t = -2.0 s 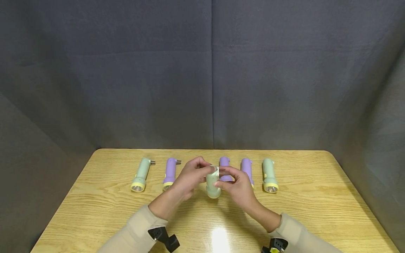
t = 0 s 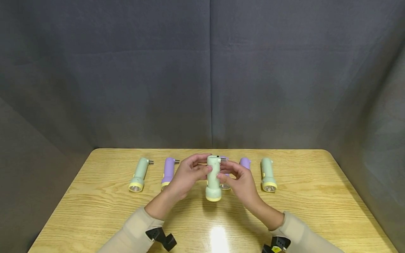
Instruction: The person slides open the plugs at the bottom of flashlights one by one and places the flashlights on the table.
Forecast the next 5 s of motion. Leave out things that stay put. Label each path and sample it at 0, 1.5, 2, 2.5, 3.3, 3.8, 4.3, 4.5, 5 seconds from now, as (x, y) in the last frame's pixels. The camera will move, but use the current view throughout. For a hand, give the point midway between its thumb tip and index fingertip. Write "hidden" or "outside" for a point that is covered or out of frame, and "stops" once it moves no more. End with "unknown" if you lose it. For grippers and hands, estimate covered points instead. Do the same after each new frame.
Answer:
green flashlight: (214, 179) (213, 171) (206, 167) (199, 169) (195, 172) stops
left hand: (212, 160) (209, 158) (202, 155) (194, 158) (192, 163) stops
right hand: (218, 167) (216, 175) (207, 169) (200, 169) (197, 172) stops

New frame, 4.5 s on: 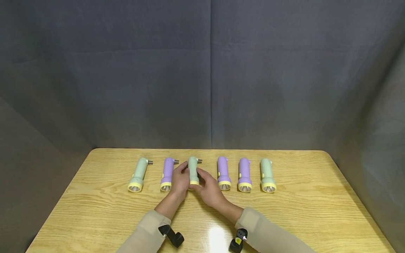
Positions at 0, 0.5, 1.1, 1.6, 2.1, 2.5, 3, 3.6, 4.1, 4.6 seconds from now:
left hand: (190, 163) (189, 162) (191, 159) (201, 158) (213, 160) (216, 160) (217, 162) stops
right hand: (195, 172) (194, 172) (201, 171) (213, 176) (222, 175) stops

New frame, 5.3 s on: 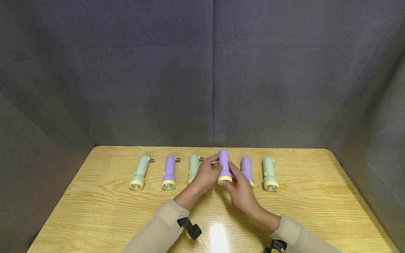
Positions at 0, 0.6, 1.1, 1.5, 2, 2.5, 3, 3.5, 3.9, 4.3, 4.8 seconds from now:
purple flashlight: (225, 167) (224, 167) (223, 168) (223, 169) (225, 172) (224, 174) (224, 176) (225, 177) (224, 179) stops
left hand: (222, 158) (220, 158) (220, 158) (220, 159) (222, 162) (220, 165) stops
right hand: (224, 169) (224, 170) (227, 168) (229, 164) (230, 161) (226, 165) (226, 167) (226, 172) (226, 175) (226, 177) (224, 177)

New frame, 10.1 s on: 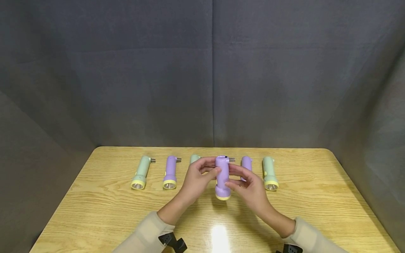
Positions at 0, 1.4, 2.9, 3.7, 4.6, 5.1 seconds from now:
purple flashlight: (223, 178) (224, 169) stops

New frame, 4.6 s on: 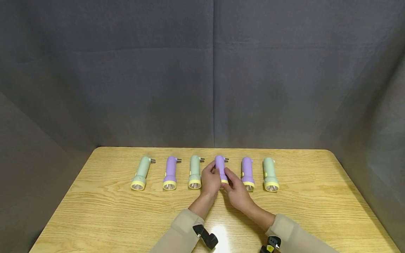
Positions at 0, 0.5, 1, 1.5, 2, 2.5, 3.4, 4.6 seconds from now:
left hand: (217, 162) (216, 162) (216, 159) (225, 153) (238, 156) (241, 160) (243, 165) (243, 164)
right hand: (223, 172) (223, 172) (222, 172) (232, 173) (243, 171) (245, 173) stops

